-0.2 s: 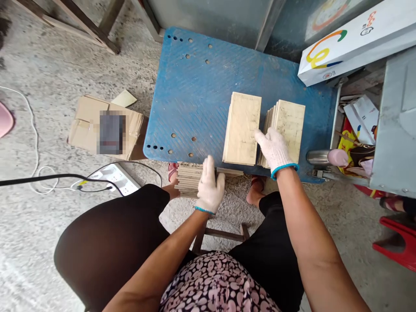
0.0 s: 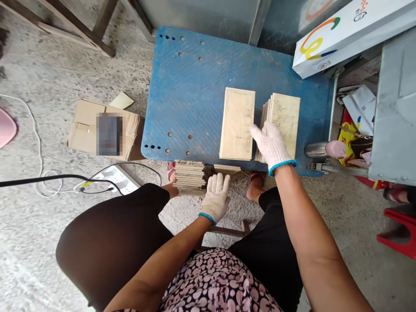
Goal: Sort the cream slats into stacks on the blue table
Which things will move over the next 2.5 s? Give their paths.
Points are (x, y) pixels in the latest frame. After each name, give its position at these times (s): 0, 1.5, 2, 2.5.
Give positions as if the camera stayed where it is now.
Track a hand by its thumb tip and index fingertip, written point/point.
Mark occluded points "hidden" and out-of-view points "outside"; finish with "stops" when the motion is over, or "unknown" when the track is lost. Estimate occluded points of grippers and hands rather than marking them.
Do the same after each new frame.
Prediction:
left hand: (226, 198)/(228, 177) (224, 188)/(228, 184) (223, 192)/(226, 188) unknown
right hand: (251, 125)/(257, 129) (252, 127)/(260, 120) (250, 128)/(259, 120) (260, 123)/(266, 117)

